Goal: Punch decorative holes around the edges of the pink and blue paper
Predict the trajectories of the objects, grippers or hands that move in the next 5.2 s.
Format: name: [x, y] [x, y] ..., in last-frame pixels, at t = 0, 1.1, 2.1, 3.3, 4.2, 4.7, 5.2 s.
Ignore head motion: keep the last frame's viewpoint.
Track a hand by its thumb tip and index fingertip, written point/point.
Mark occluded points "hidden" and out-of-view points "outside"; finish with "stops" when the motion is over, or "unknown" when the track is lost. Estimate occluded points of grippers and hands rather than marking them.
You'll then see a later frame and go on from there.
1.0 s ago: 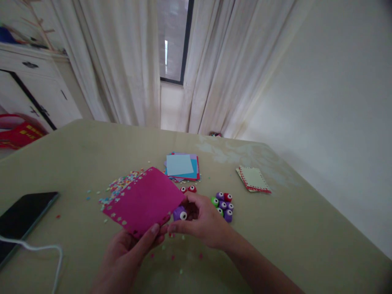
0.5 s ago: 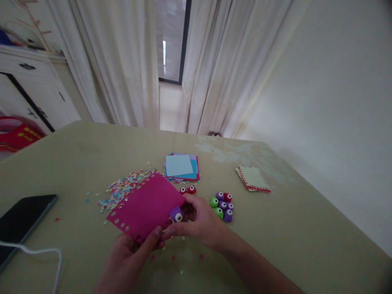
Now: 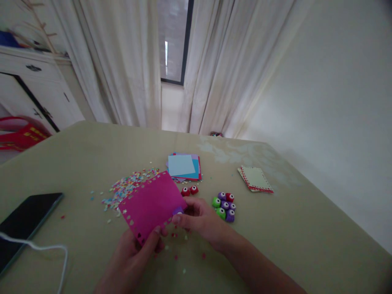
pink paper sheet: [153, 206] [148, 210] [153, 212] [145, 206] [142, 209] [144, 204] [142, 203]
purple craft punch: [178, 214] [172, 220] [174, 220] [173, 224] [180, 206] stops
green craft punch: [216, 202] [216, 202] [216, 202] [216, 202] [211, 202] [208, 202] [178, 226]
left hand: [164, 225]/[158, 239] [162, 226]/[161, 233] [164, 226]/[165, 233] [159, 221]/[158, 228] [153, 219]/[153, 237] [159, 217]/[159, 221] [158, 219]/[155, 228]
right hand: [171, 220]/[168, 213] [169, 234]/[163, 226] [168, 224]/[171, 232] [167, 236]/[168, 222] [210, 200]/[213, 196] [212, 206]/[204, 204] [166, 261]/[175, 226]

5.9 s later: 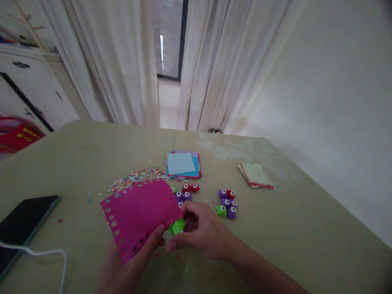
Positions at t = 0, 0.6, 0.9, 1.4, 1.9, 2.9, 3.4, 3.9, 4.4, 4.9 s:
pink paper sheet: [141, 214] [145, 215] [145, 214] [145, 214] [145, 215] [144, 215] [141, 212] [134, 212] [138, 208] [130, 216]
green craft punch: [178, 227] [177, 222] [175, 220] [175, 223] [175, 222] [175, 223] [173, 224] [187, 207] stops
purple craft punch: [223, 194] [223, 194] [223, 194] [223, 194] [223, 194] [223, 194] [223, 194] [223, 194] [222, 192] [190, 212]
left hand: [163, 226]/[155, 221] [167, 227]/[161, 234] [166, 228]/[161, 233] [167, 227]/[162, 234] [166, 228]/[161, 231] [167, 229]/[161, 234] [165, 227]/[159, 232] [157, 223]/[149, 231] [158, 220]/[153, 238] [157, 224]/[152, 223]
right hand: [165, 253]/[176, 225] [169, 239]/[171, 226] [167, 236]/[172, 223] [170, 230]/[172, 226] [171, 228]/[171, 224] [169, 228]/[171, 226] [169, 234]/[168, 228] [186, 208]/[186, 199] [219, 194]/[216, 188] [181, 216]/[181, 208]

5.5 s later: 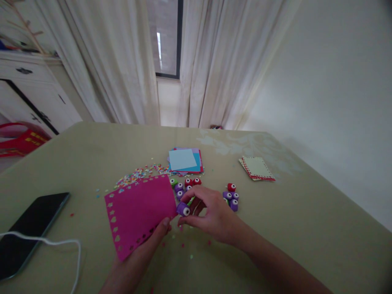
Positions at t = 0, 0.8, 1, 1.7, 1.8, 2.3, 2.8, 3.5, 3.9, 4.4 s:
pink paper sheet: [140, 212] [140, 213] [141, 213] [148, 207] [150, 207] [151, 206] [154, 202] [160, 198] stops
purple craft punch: [183, 210] [184, 208] [182, 212] [181, 215] [180, 216] [177, 220] stops
left hand: [165, 221]/[159, 216] [167, 221]/[162, 215] [168, 221]/[161, 215] [168, 217]/[167, 215] [170, 218]/[170, 213] [168, 215]/[170, 214] [168, 213]/[171, 215] stops
right hand: [178, 223]/[183, 205] [180, 221]/[182, 204] [182, 222]/[180, 206] [184, 225]/[180, 187] [182, 226]/[179, 186] [175, 239]/[176, 207] [172, 231]/[175, 225] [170, 242]/[172, 226] [169, 237]/[175, 226] [170, 237]/[172, 226]

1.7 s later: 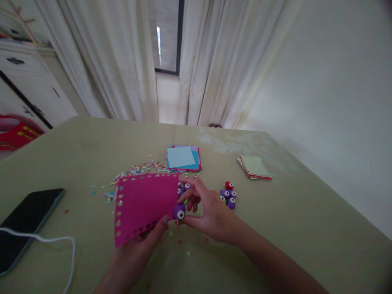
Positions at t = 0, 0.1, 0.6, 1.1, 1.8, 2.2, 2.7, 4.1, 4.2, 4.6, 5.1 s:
pink paper sheet: [146, 203] [147, 204] [148, 203] [152, 198] [158, 194] [157, 195] [155, 194] [139, 192] stops
purple craft punch: [179, 212] [178, 213] [175, 217] [178, 214] [177, 216] [177, 216] [177, 216] [181, 201] [181, 201] [181, 201] [177, 208]
left hand: [166, 214]/[165, 212] [168, 215]/[167, 210] [166, 212]/[167, 211] [166, 210]/[169, 212] [168, 211]/[172, 210] [167, 212]/[171, 215] [167, 210]/[170, 212] [154, 204]/[153, 218] [154, 204]/[153, 217] [153, 205]/[152, 219] [154, 205]/[152, 222]
right hand: [182, 222]/[178, 184] [180, 223]/[177, 183] [173, 236]/[174, 205] [170, 228]/[173, 222] [168, 239]/[169, 223] [167, 234]/[172, 222] [167, 234]/[169, 223] unknown

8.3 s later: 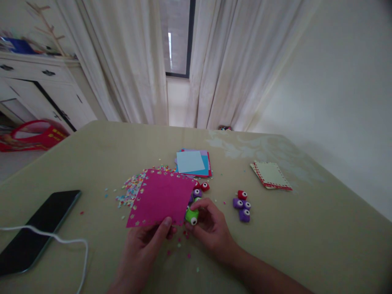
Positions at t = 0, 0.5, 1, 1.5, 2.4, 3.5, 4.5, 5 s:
pink paper sheet: [162, 198] [161, 207] [164, 211] [174, 203] [170, 206] [136, 198] stops
green craft punch: [192, 216] [193, 219] [189, 221] [187, 229] [187, 235] [173, 229] [175, 222] [175, 222]
left hand: [176, 217]/[174, 230] [174, 221]/[175, 229] [176, 227]/[179, 224] [184, 227]/[183, 232] [182, 227]/[180, 232] [157, 215]/[153, 237] [158, 215]/[153, 233] [158, 214]/[155, 231]
right hand: [187, 226]/[191, 212] [186, 231]/[196, 213] [184, 233]/[191, 201] [184, 227]/[184, 235] [183, 225]/[184, 237] [177, 243]/[171, 224] [180, 242]/[180, 237] [183, 233]/[185, 224]

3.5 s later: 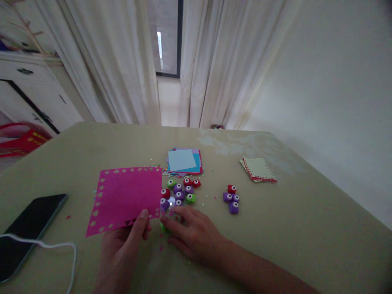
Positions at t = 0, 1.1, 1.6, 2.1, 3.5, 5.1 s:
pink paper sheet: [127, 197] [128, 197] [128, 196] [141, 196] [150, 204] hidden
red craft punch: [232, 189] [232, 189] [232, 189] [229, 186] [186, 216] [184, 220]
left hand: [148, 212]/[145, 233] [149, 212]/[145, 230] [150, 211]/[147, 228] [154, 212]/[147, 237] [167, 220]/[164, 236] unknown
right hand: [170, 238]/[163, 220] [172, 237]/[173, 232] [174, 228]/[177, 219] [227, 186]/[228, 180] [184, 212]/[185, 216] [184, 203]/[184, 216]

